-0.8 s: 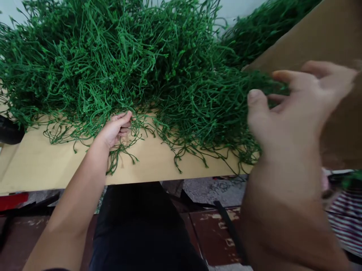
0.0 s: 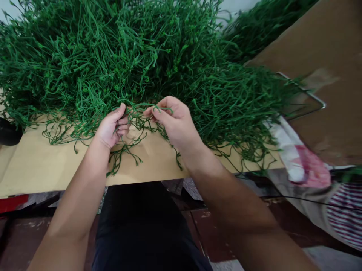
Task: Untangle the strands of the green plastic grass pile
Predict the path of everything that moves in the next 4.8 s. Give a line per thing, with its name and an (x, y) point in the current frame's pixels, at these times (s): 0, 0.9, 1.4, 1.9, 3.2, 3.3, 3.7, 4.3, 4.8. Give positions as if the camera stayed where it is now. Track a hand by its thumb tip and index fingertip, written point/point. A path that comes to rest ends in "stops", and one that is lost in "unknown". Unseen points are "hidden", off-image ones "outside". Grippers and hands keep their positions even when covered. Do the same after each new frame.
green plastic grass strand: (145, 105) (137, 120) (190, 147) hidden hidden hidden hidden hidden hidden
green plastic grass strand: hidden hidden hidden (127, 97) (146, 97) (146, 101) (134, 118) (138, 114) (150, 118)
right hand: (150, 107)/(158, 113) (139, 129)/(153, 139) (175, 152)/(192, 175) (240, 85)/(220, 88) (164, 97)/(164, 114) (154, 107)/(156, 115) (135, 126)/(140, 133) (151, 115)/(139, 118) (165, 112)/(157, 129)

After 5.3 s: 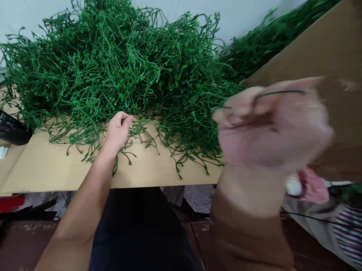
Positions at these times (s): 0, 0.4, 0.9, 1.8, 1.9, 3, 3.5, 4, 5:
green plastic grass strand: hidden (143, 105) (142, 110) (146, 125) (147, 123) (137, 130) (143, 126) (142, 129) hidden
left hand: (129, 116)/(126, 122) (124, 107)/(124, 115) (125, 109)/(126, 117) (145, 132)/(140, 128) (145, 132)/(143, 130) (131, 110)/(129, 118) (136, 112)/(133, 120) (132, 112)/(130, 120) (119, 103)/(123, 110)
right hand: (287, 92)/(261, 128) (258, 91)/(268, 76) (127, 131)/(129, 126) (149, 119)/(151, 128) (150, 120)/(152, 129) (143, 133)/(146, 141) (153, 126)/(155, 129) (149, 133)/(149, 137) (241, 105)/(256, 83)

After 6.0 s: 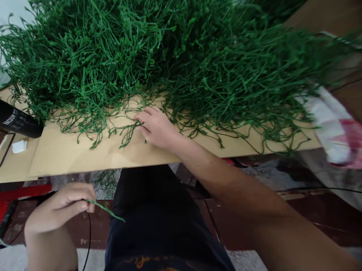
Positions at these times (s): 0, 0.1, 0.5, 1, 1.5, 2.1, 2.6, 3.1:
short green plastic stem piece: (107, 210) (112, 200) hidden hidden hidden hidden hidden hidden
small tangle of green plastic grass: (130, 129) (129, 124) (133, 115) (135, 115) (143, 119) (139, 110) (144, 111) (154, 118)
left hand: (92, 204)/(94, 215) (97, 199)/(98, 209) (68, 184)/(70, 183) (133, 121)/(131, 112) (135, 123)/(135, 123) (154, 149)/(154, 159) (148, 104)/(145, 116) (165, 91)/(162, 89)
right hand: (138, 126)/(133, 121) (139, 121)/(135, 116) (141, 111)/(139, 105) (141, 113)/(140, 109) (132, 99)/(135, 112) (138, 82)/(140, 102) (141, 81)/(142, 102) (145, 79)/(139, 99)

